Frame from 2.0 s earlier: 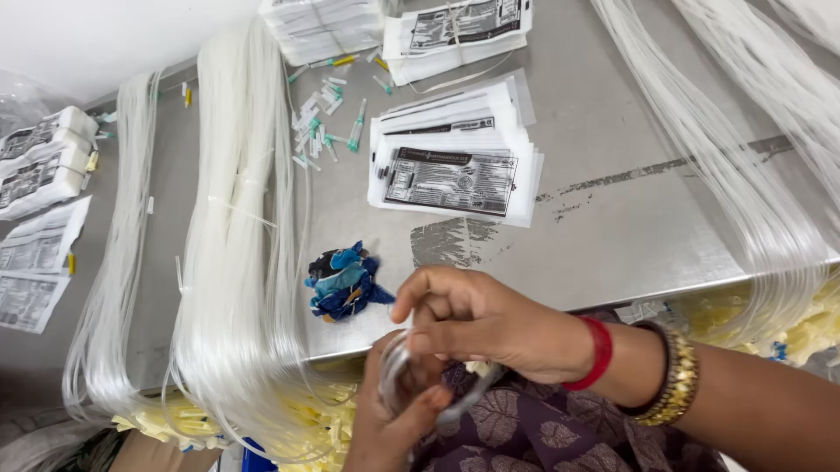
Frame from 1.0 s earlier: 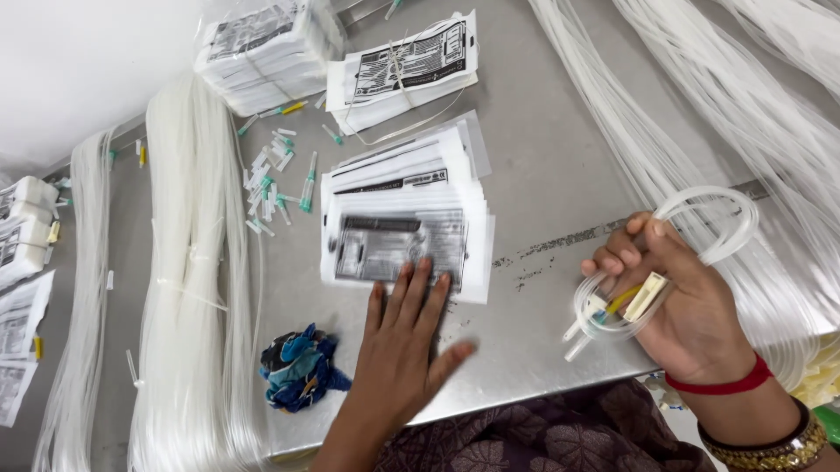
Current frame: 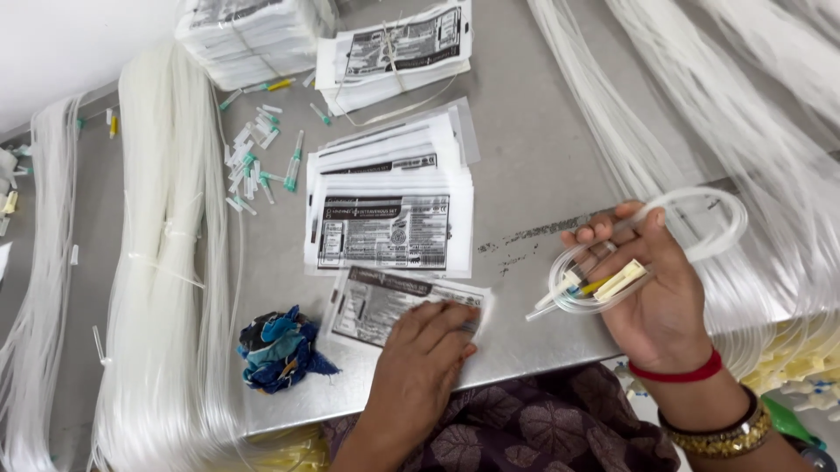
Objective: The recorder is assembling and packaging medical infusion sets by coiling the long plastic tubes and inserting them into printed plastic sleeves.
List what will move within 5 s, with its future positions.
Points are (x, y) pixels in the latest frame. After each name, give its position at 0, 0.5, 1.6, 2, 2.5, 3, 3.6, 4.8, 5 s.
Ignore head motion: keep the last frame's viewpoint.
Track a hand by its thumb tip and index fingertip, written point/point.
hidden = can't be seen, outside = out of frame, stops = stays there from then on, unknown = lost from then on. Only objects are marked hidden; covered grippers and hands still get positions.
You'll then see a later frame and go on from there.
clear infusion tube set: (646, 252) (641, 313) (662, 310) (643, 318) (559, 358) (548, 346) (536, 335) outside outside
printed plastic sleeve: (404, 315) (438, 324) (432, 333) (432, 339) (390, 413) (348, 462) outside outside outside
left hand: (471, 351)/(465, 340) (502, 340)/(504, 324) (499, 341)/(497, 342) (510, 343)/(505, 340) (497, 361)/(499, 361) (468, 371)/(470, 371) (459, 378)/(461, 372) (419, 380)/(432, 386) (392, 373)/(408, 369)
right hand: (661, 207)/(618, 217) (636, 290)/(605, 284) (694, 275)/(639, 274) (654, 290)/(618, 287) (530, 372)/(527, 280) (548, 339)/(505, 305) (506, 351)/(497, 327) outside/(429, 384) outside/(422, 410)

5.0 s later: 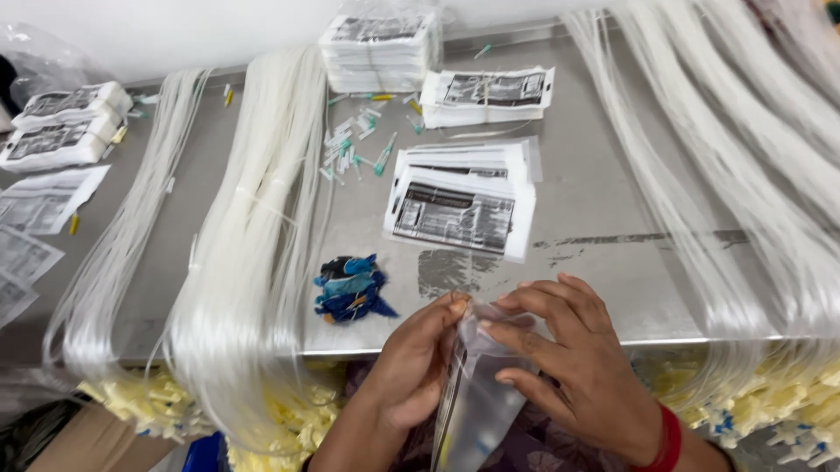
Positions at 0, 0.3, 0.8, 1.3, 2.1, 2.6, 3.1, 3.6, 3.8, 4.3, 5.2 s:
clear infusion tube set: (483, 406) (457, 387) hidden hidden hidden hidden hidden hidden hidden hidden hidden
printed plastic sleeve: (475, 396) (460, 378) hidden hidden hidden hidden hidden hidden hidden hidden hidden
clear infusion tube set: hidden hidden hidden (636, 377) (411, 273) (352, 307) (324, 300) (327, 314) (420, 321) (455, 339) (513, 321)
left hand: (455, 306)/(470, 304) (468, 359)/(470, 338) (386, 429)/(390, 411) (536, 389)/(534, 350) (331, 322)/(362, 333) (260, 331)/(290, 353) (249, 360)/(266, 361) (231, 367)/(260, 372) (410, 328)/(428, 347) (448, 356)/(432, 324) (529, 349)/(543, 336)
right hand: (505, 367)/(492, 319) (478, 349)/(483, 341) (618, 376)/(618, 376) (647, 391)/(642, 366) (565, 328)/(566, 342) (567, 261)/(560, 269) (561, 266)/(554, 273) (555, 275)/(549, 281) (483, 390)/(497, 388) (462, 290)/(442, 287) (509, 277)/(511, 231)

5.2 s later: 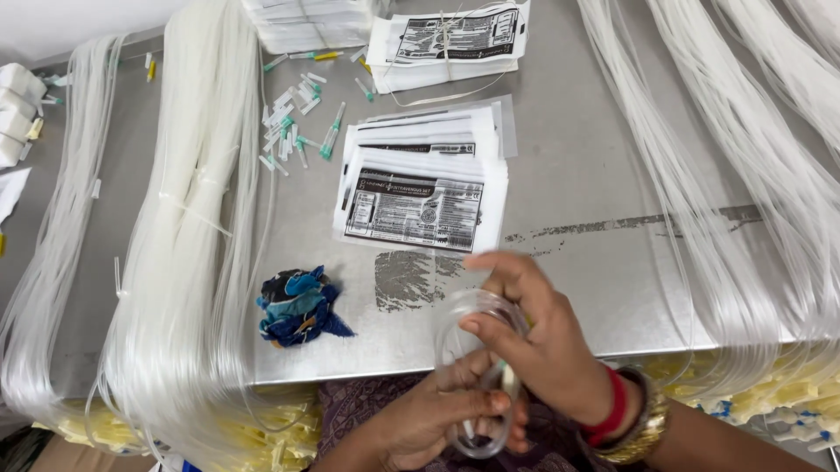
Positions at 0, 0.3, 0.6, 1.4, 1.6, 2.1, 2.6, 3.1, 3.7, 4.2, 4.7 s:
clear infusion tube set: (479, 370) (480, 372) (604, 263) (623, 268) (630, 265) (638, 264) (641, 259) (659, 232) (608, 248) (557, 283) (537, 339)
printed plastic sleeve: (417, 210) (417, 210) (417, 210) (417, 210) (413, 210) (420, 207) (426, 213) (431, 214) (439, 266) (446, 302) (441, 341)
left hand: (501, 398)/(521, 371) (488, 402)/(501, 412) (330, 281)/(318, 245) (357, 259)/(330, 240) (483, 242)/(454, 221) (479, 220)/(474, 219) (502, 240)/(476, 236) (478, 237)/(472, 242) (517, 267)/(516, 241) (526, 299)/(524, 295) (521, 347)/(526, 336)
right hand: (468, 323)/(471, 261) (473, 384)/(429, 356) (608, 239)/(590, 250) (645, 222)/(611, 233) (657, 219)/(615, 229) (659, 220)/(614, 229) (674, 217)/(623, 216) (718, 191)/(660, 186) (629, 214)/(603, 218) (552, 286)/(553, 225) (576, 303)/(576, 241)

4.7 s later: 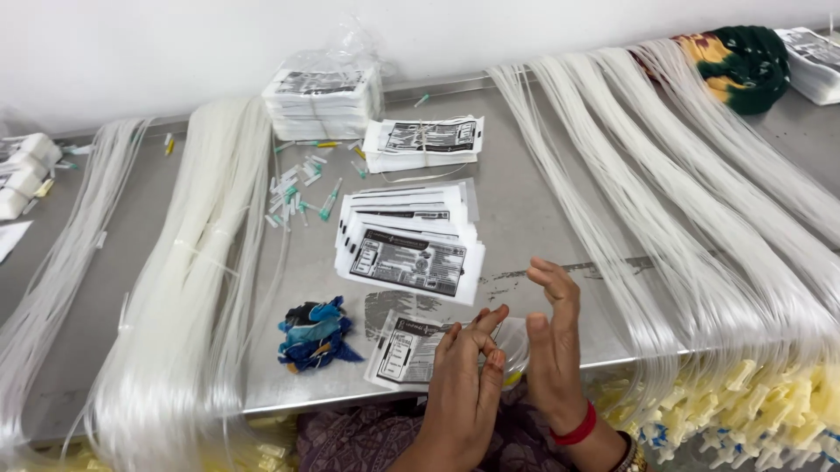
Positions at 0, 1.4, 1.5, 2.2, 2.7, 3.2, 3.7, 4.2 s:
clear infusion tube set: hidden hidden hidden (544, 434) (448, 374) (378, 303) (342, 320) (277, 327)
right hand: (537, 311)/(532, 271) (573, 397)/(576, 393) (574, 411)/(581, 406) (593, 440)/(583, 420) (457, 386)/(452, 363) (513, 390)/(515, 383) (537, 326)/(540, 331) (510, 320)/(507, 322)

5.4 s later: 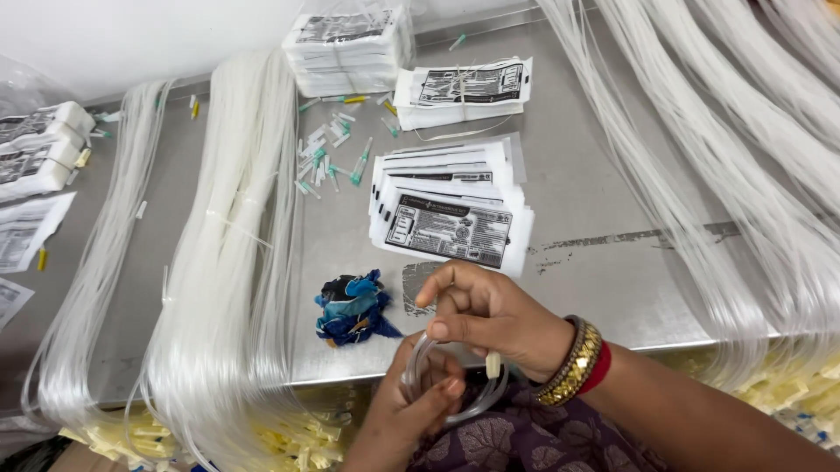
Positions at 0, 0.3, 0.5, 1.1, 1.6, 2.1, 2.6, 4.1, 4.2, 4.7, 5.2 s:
clear infusion tube set: (454, 376) (471, 375) (486, 380) (640, 270) (638, 267) (642, 267) (637, 260) (660, 274) (663, 278) (682, 283) (659, 308)
printed plastic sleeve: (450, 232) (450, 232) (450, 232) (450, 232) (450, 232) (454, 246) (451, 307) (470, 325) stops
fanned stack of printed sleeves: (449, 201) (449, 201) (449, 201) (449, 201) (449, 201) (448, 202) (443, 228) stops
left hand: (454, 382)/(450, 344) (492, 403)/(501, 364) (492, 407)/(516, 392) (339, 318)/(347, 298) (359, 286)/(346, 279) (475, 241)/(468, 201) (466, 295)/(446, 244) (539, 330)/(536, 324) (551, 336)/(544, 336) (541, 338)/(540, 336) (531, 330)/(537, 320)
right hand: (437, 327)/(429, 307) (455, 317)/(435, 289) (486, 375)/(452, 325) (639, 246)/(615, 256) (632, 245)/(609, 252) (635, 244)/(613, 250) (643, 238)/(611, 236) (654, 257)/(647, 241) (651, 264)/(649, 246) (671, 272)/(668, 251) (649, 290)/(644, 279)

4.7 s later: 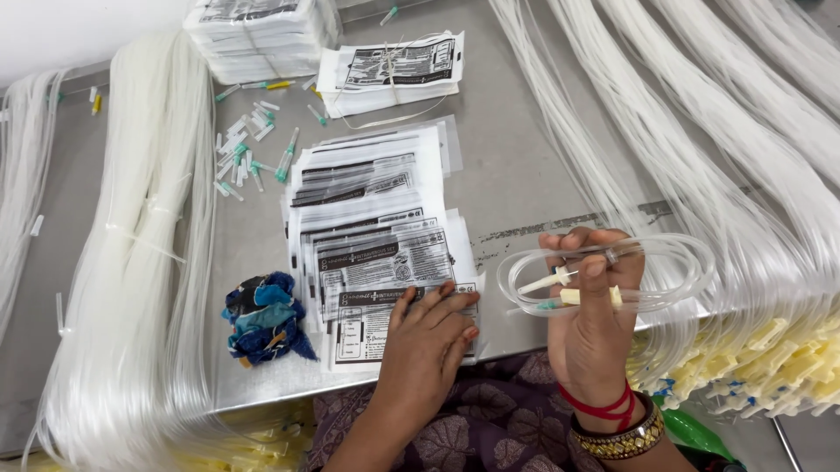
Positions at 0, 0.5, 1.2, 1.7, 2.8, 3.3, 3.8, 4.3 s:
clear infusion tube set: (605, 275) (585, 301) (562, 308) (541, 318) (512, 374) (511, 315) (490, 336) (477, 373)
printed plastic sleeve: (396, 324) (398, 322) (406, 334) (390, 358) (383, 414) (377, 370) (375, 360) (390, 389)
left hand: (473, 333)/(473, 330) (463, 326)/(469, 314) (473, 341)/(474, 338) (462, 349)/(466, 352) (437, 378)/(448, 380) (460, 334)/(464, 328) (425, 343)/(441, 345) (443, 385)/(454, 380)
right hand: (593, 264)/(593, 239) (573, 283)/(571, 269) (561, 281)/(548, 279) (541, 304)/(498, 282) (473, 367)/(462, 321) (494, 313)/(468, 270) (467, 373)/(527, 252) (456, 390)/(484, 347)

